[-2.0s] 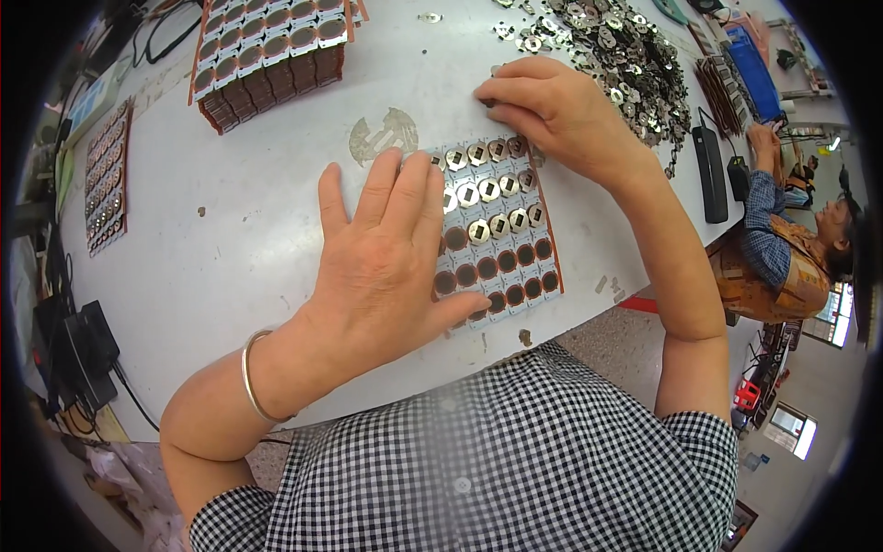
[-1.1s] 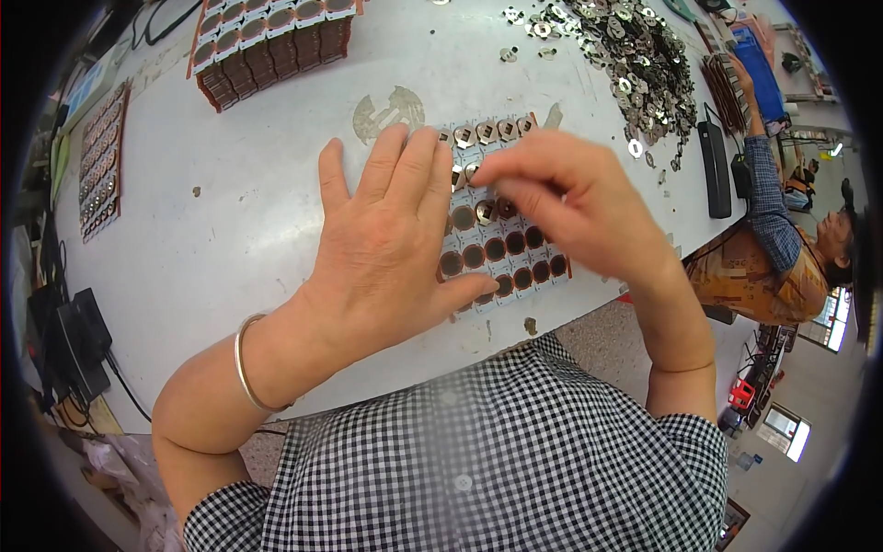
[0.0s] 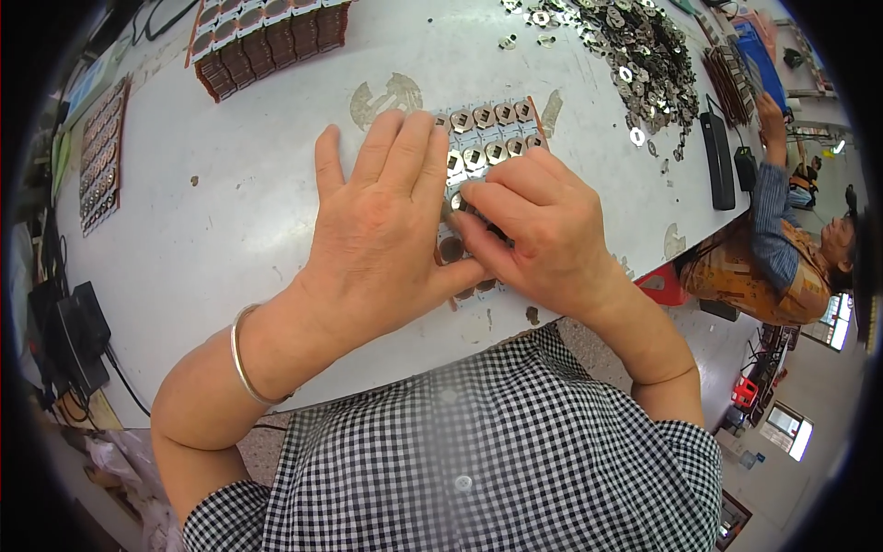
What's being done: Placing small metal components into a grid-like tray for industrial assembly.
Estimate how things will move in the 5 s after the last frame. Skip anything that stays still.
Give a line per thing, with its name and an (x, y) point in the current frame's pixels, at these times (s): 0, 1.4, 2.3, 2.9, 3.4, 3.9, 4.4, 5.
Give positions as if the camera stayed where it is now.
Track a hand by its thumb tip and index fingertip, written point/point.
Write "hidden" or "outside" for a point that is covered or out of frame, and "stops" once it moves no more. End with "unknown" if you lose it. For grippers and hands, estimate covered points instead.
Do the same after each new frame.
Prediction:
round silver metal contact: (508, 41) (498, 50) (497, 51) (538, 68) (441, 190) (425, 199) (429, 199) (420, 205)
left hand: (456, 257)/(435, 133) (453, 253)/(439, 134) (450, 249)/(437, 134) (455, 249)/(439, 134) (460, 258)/(416, 114) (432, 226)/(418, 112) (440, 235)/(418, 116) (437, 245)/(414, 119)
right hand: (470, 216)/(471, 192) (508, 50)/(502, 43) (512, 54)/(505, 43) (538, 50)/(529, 59) (452, 195)/(444, 182) (442, 197)/(440, 183) (447, 212)/(443, 184) (430, 223)/(429, 199)

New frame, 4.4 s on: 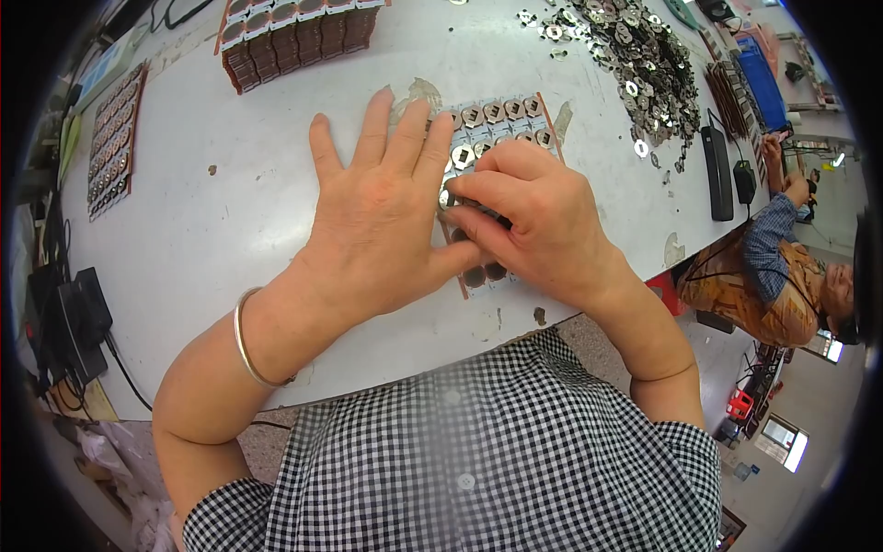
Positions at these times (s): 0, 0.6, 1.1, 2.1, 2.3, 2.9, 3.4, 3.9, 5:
round silver metal contact: hidden hidden (545, 56) (509, 190) (509, 192) (511, 191) (513, 195) (513, 195) hidden
round silver metal contact: hidden hidden hidden hidden hidden hidden hidden (540, 59) (497, 200)
left hand: (453, 235)/(438, 118) (449, 245)/(435, 121) (463, 258)/(445, 132) (455, 247)/(427, 106) unknown
right hand: (462, 212)/(460, 185) (445, 222)/(446, 199) (551, 61)/(557, 49) (516, 193)/(511, 181) (514, 192)/(512, 181) (513, 208)/(517, 179) (526, 193)/(527, 160) (545, 62)/(545, 50) (511, 203)/(500, 187)

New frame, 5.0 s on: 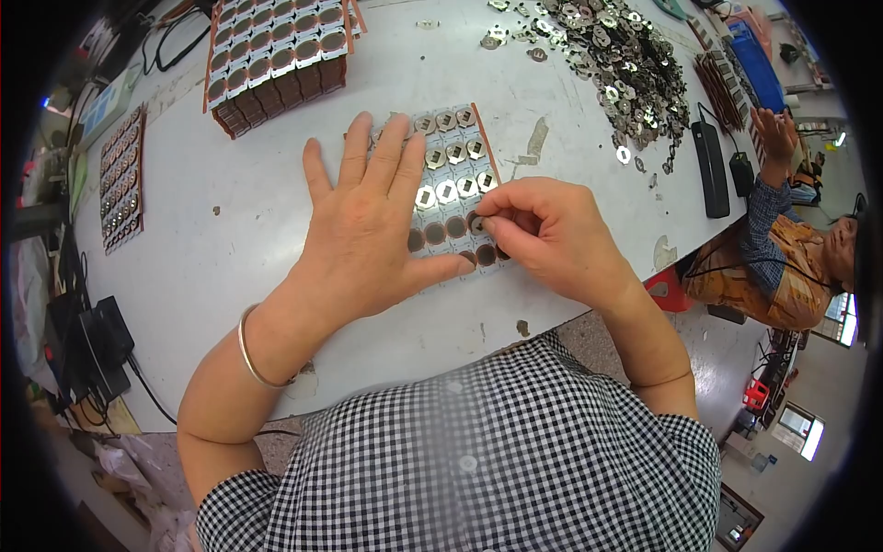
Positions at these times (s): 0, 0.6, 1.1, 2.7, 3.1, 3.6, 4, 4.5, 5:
round silver metal contact: (479, 222) (476, 219) (474, 225) (478, 223) (476, 221) (479, 226) (535, 184) (520, 198) (513, 207)
right hand: (492, 223)/(480, 209) (482, 229)/(481, 204) (480, 234)/(476, 210) (489, 225)/(489, 207) (481, 234)/(485, 211) (476, 228)/(476, 210) (543, 172)/(530, 177) (526, 207)/(528, 166) (522, 217)/(516, 181)

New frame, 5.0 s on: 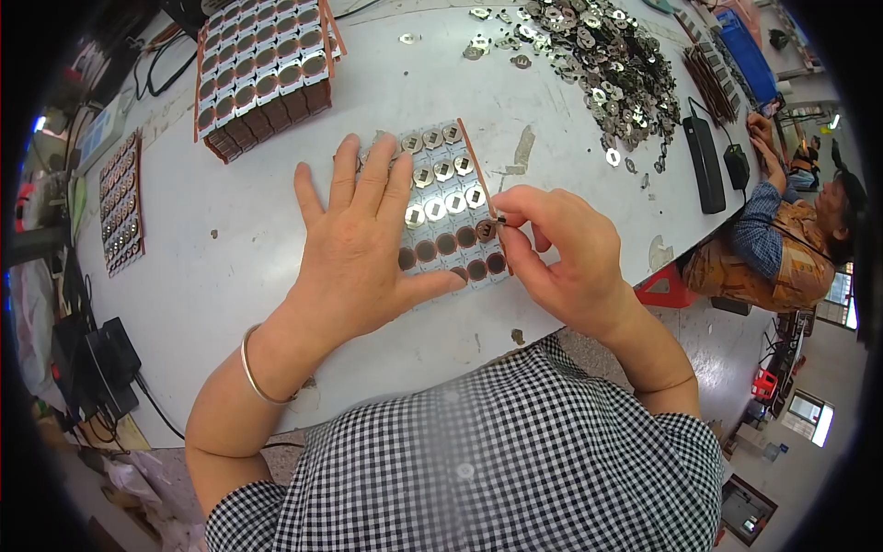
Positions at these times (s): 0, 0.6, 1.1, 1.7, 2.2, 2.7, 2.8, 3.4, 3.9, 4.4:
round silver metal contact: (501, 219) (476, 233) (492, 247) (477, 254) (509, 122) hidden hidden hidden hidden hidden
left hand: (444, 279)/(399, 153) (446, 276)/(402, 152) (446, 260)/(457, 231) (445, 263)/(463, 253) (438, 262)/(451, 247) (453, 275)/(465, 245) (454, 275)/(464, 240) (449, 296)/(464, 233) (453, 298)/(467, 231) unknown
right hand: (512, 228)/(502, 194) (486, 241)/(480, 212) (494, 252)/(503, 234) (485, 260)/(483, 235) (510, 116)/(499, 108) unknown

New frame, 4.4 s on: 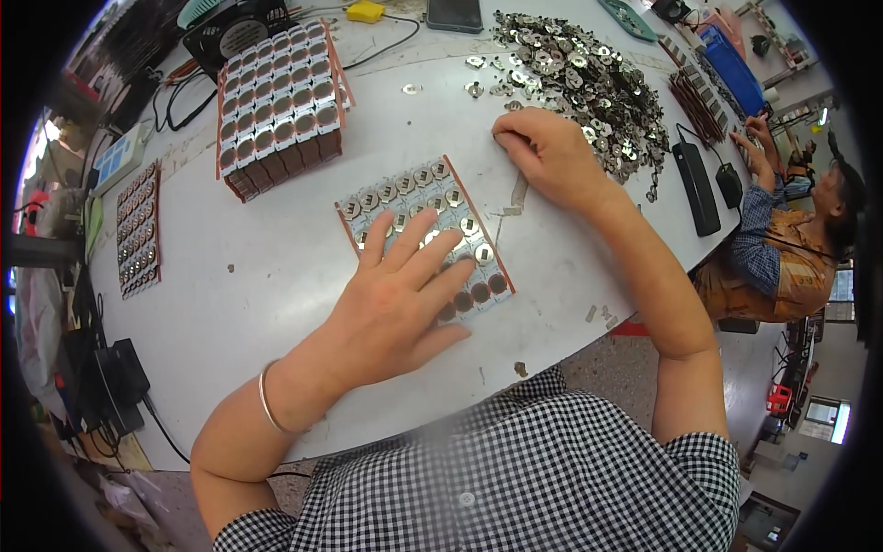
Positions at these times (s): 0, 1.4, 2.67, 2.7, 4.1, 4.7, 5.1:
round silver metal contact: (497, 134) (545, 172) (463, 259) (463, 260) stops
round silver metal contact: (411, 88) (411, 88) (411, 88) (411, 88) (419, 102) (459, 134) (472, 116)
right hand: (506, 136)/(500, 128) (552, 159)/(533, 154) (475, 259)/(467, 241) (477, 260)/(469, 241) (428, 98)/(422, 89) (482, 123)/(468, 114) (466, 114)/(464, 120)

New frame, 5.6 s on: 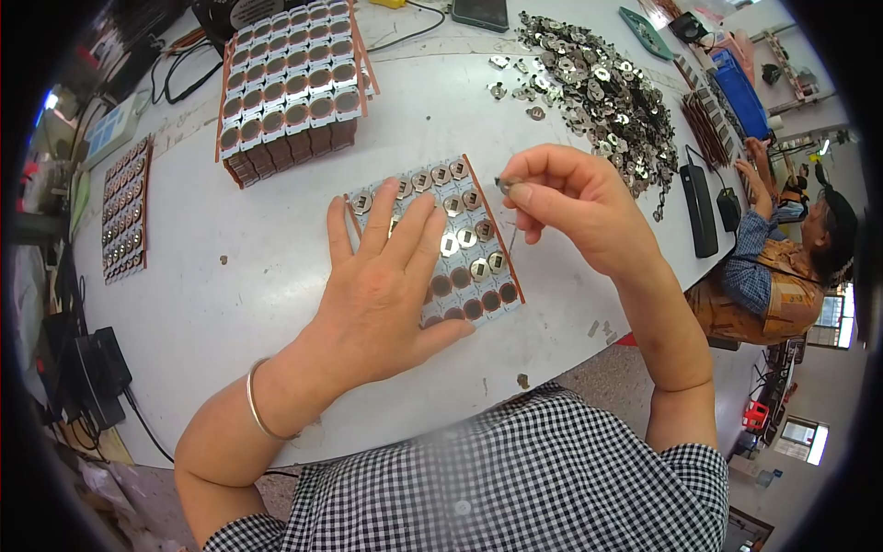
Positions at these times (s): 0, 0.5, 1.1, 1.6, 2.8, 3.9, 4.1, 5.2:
round silver metal contact: (504, 184) (467, 278) stops
round silver metal contact: hidden hidden hidden hidden (531, 231) (467, 281) (443, 282) (443, 283)
left hand: (455, 325)/(433, 215) (447, 320)/(433, 211) (453, 318)/(434, 214) (452, 326)/(430, 217) (447, 323)/(437, 213) (439, 311)/(419, 201) (436, 309)/(418, 200) (453, 326)/(410, 202)
right hand: (513, 190)/(495, 179) (484, 277)/(470, 272) (474, 283)/(468, 261) (482, 248)/(474, 218) (534, 238)/(526, 212) (482, 282)/(467, 269) (458, 287)/(448, 274) (488, 228)/(484, 201)

